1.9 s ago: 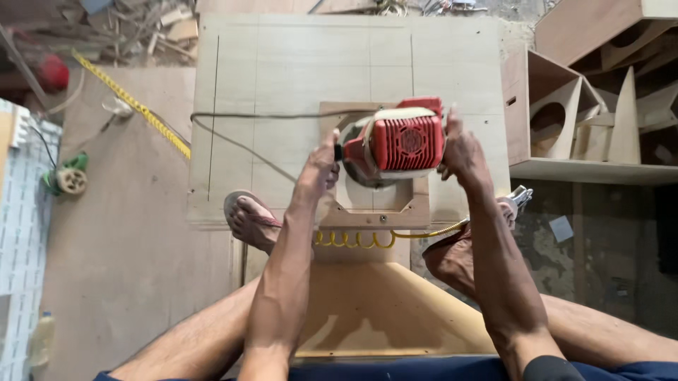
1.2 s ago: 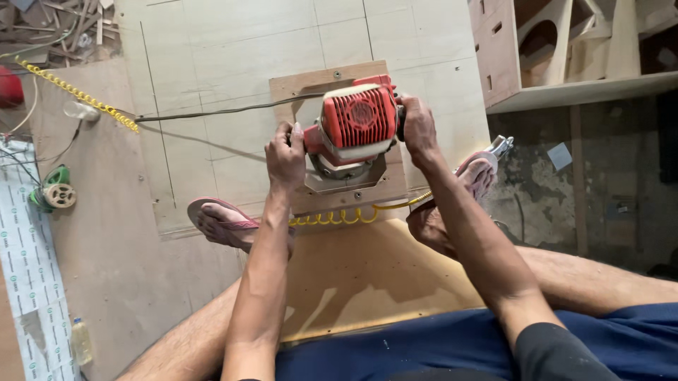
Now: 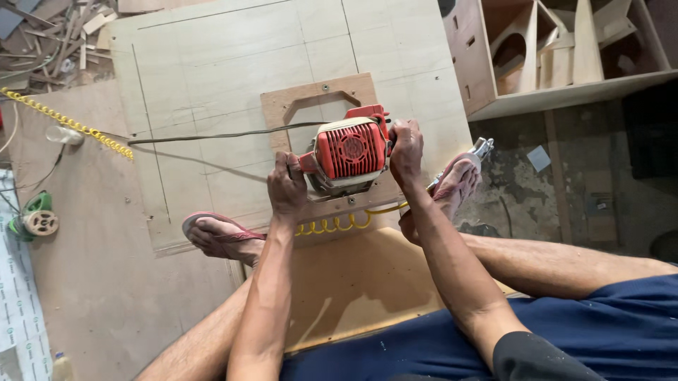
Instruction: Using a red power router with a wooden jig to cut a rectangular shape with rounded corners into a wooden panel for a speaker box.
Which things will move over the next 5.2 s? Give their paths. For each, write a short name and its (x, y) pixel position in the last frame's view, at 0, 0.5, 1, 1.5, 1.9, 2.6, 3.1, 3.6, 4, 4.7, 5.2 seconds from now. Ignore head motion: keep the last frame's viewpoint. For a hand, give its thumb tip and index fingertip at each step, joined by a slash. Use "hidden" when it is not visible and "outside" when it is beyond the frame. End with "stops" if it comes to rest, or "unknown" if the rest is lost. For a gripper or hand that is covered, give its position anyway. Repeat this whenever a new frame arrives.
red power router: (345, 151) (344, 152) (344, 152) (325, 138) (328, 117) (338, 110) (337, 110) (341, 129) (349, 144) (355, 148) (343, 151)
left hand: (292, 163)/(296, 170) (297, 162)/(294, 171) (287, 161)/(285, 167) (278, 135)/(280, 133) (286, 88)/(278, 106) (298, 100)/(290, 111) (284, 126)/(287, 134) (293, 157)/(294, 163) (308, 186)/(307, 192) (304, 174)/(305, 179) (295, 160)/(290, 168)
right hand: (398, 129)/(394, 146) (392, 129)/(386, 149) (389, 136)/(381, 152) (387, 146)/(379, 153) (385, 147)/(373, 158) (404, 121)/(390, 132) (395, 83)/(387, 104) (385, 87)/(384, 109) (376, 89)/(377, 111) (399, 116)/(405, 135) (399, 123)/(389, 145)

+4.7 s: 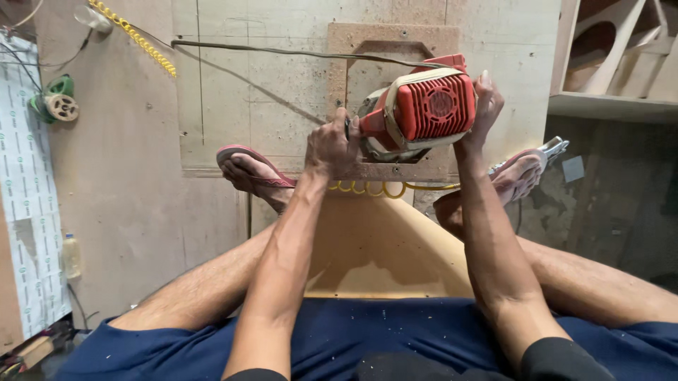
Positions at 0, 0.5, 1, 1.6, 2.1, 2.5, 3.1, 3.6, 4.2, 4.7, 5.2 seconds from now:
red power router: (421, 110) (406, 110) (405, 112) (407, 58) (412, 84) (413, 105) (397, 122) (395, 129) (389, 132) (395, 126) (412, 113)
left hand: (358, 124)/(354, 129) (354, 107)/(342, 114) (344, 81)/(354, 81) (331, 24)/(339, 26) (335, 50)/(341, 54) (354, 81)/(336, 87) (346, 88)/(336, 119) (333, 103)/(321, 108) (328, 99)/(314, 110) (332, 97)/(316, 110) (341, 106)/(330, 92)
right hand: (482, 86)/(479, 109) (480, 93)/(458, 116) (471, 96)/(472, 90) (488, 50)/(496, 41) (497, 70)/(498, 59) (493, 97)/(488, 84) (489, 117)/(448, 107) (488, 127)/(450, 104) (473, 135)/(456, 132) (490, 107)/(488, 109) (480, 84)/(490, 79)

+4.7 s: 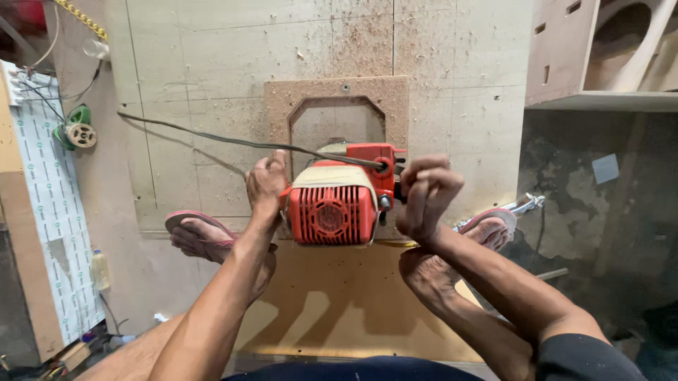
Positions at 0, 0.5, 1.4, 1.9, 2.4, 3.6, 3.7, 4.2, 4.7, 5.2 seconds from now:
red power router: (339, 196) (355, 182) (340, 172) (343, 167) (334, 137) (335, 161) (338, 172) (339, 178) (334, 186) (333, 205)
left hand: (280, 159)/(273, 165) (285, 173)/(280, 153) (264, 163)/(274, 168) (258, 135)/(277, 148) (266, 90)/(238, 38) (278, 162)/(267, 122) (277, 169)/(271, 129) (295, 169)/(300, 140) (298, 155)/(287, 153) (278, 156)/(253, 145)
right hand: (422, 193)/(422, 192) (419, 157)/(430, 151) (415, 154)/(402, 167) (423, 170)/(411, 191) (410, 152)/(398, 166) (414, 129)/(399, 160) (417, 143)/(401, 173) (416, 170)/(404, 173) (386, 209)/(374, 189) (396, 232)/(377, 193)

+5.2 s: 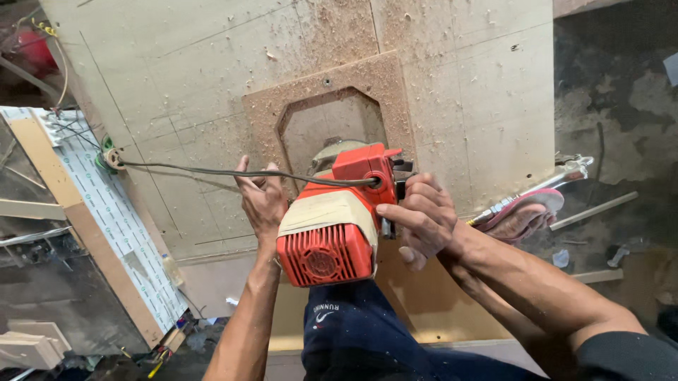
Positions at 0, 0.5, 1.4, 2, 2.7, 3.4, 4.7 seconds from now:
red power router: (337, 220) (330, 207) (345, 186) (340, 186) (340, 184) (324, 158) (333, 147)
left hand: (273, 171)/(247, 164) (269, 164)/(245, 159) (274, 161)/(271, 157) (272, 181)/(270, 157) (256, 140)/(258, 122) (280, 63)/(282, 56) (254, 99)/(271, 104)
right hand: (403, 256)/(378, 210) (394, 262)/(385, 219) (429, 179)/(434, 175) (424, 183)/(402, 196) (421, 213)/(402, 211) (395, 238)/(401, 196) (421, 188)/(407, 153)

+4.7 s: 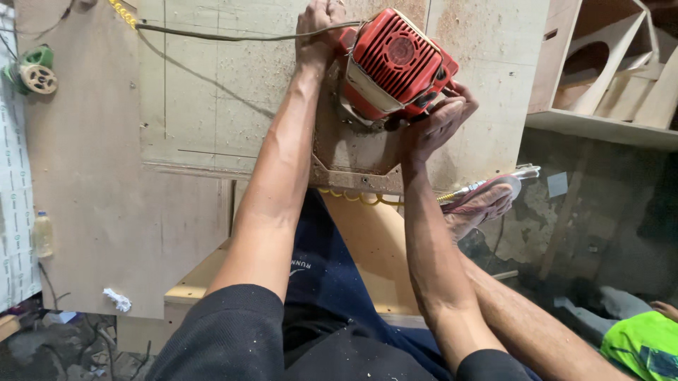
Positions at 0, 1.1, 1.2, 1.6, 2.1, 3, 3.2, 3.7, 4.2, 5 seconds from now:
red power router: (392, 69) (376, 95) (373, 103) (373, 112) (375, 114) (358, 140) (355, 143) (357, 128) (373, 125) (372, 108)
left hand: (337, 8)/(349, 20) (317, 144)/(314, 140) (326, 160)/(323, 157) (324, 156)/(317, 158) (340, 85)/(305, 73) (294, 100)/(275, 93) (291, 103)/(270, 94) (290, 97)/(270, 86) (303, 88)/(281, 79) (314, 85)/(312, 77)
right hand: (462, 109)/(450, 90) (416, 18)/(401, 48) (402, 21)/(388, 50) (402, 39)/(388, 70) (460, 114)/(447, 111) (424, 168)/(422, 124) (421, 174)/(423, 151) (475, 138)/(433, 144) (485, 118)/(454, 152) (463, 114)/(464, 114)

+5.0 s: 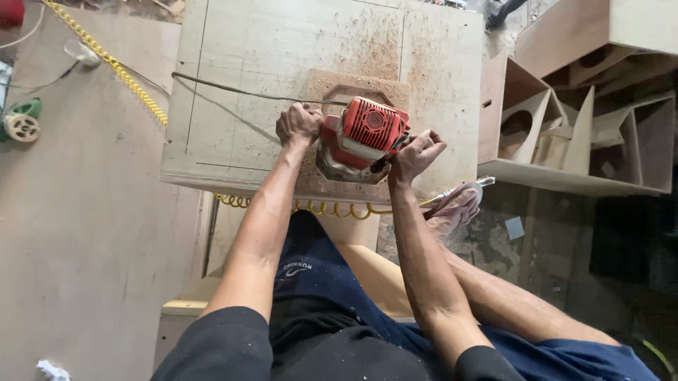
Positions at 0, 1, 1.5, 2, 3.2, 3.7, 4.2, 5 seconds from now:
red power router: (363, 133) (379, 101) (375, 122) (374, 135) (378, 131) (375, 131) (381, 126) (370, 128)
metal air blow gun with yellow coiled hose: (482, 184) (482, 184) (482, 184) (482, 184) (487, 175) (437, 208) (408, 228) (446, 253)
left hand: (317, 117)/(314, 113) (342, 69)/(329, 31) (319, 116)/(299, 81) (314, 130)/(300, 107) (309, 113)/(300, 96) (306, 116)/(304, 113) (310, 123)/(302, 117) (318, 115)/(304, 107)
right hand: (433, 134)/(433, 135) (435, 124)/(443, 111) (437, 115)/(447, 100) (433, 115)/(432, 102) (485, 163)/(489, 170) (432, 205)/(426, 209) (398, 214)/(380, 234) (426, 245)/(417, 260)

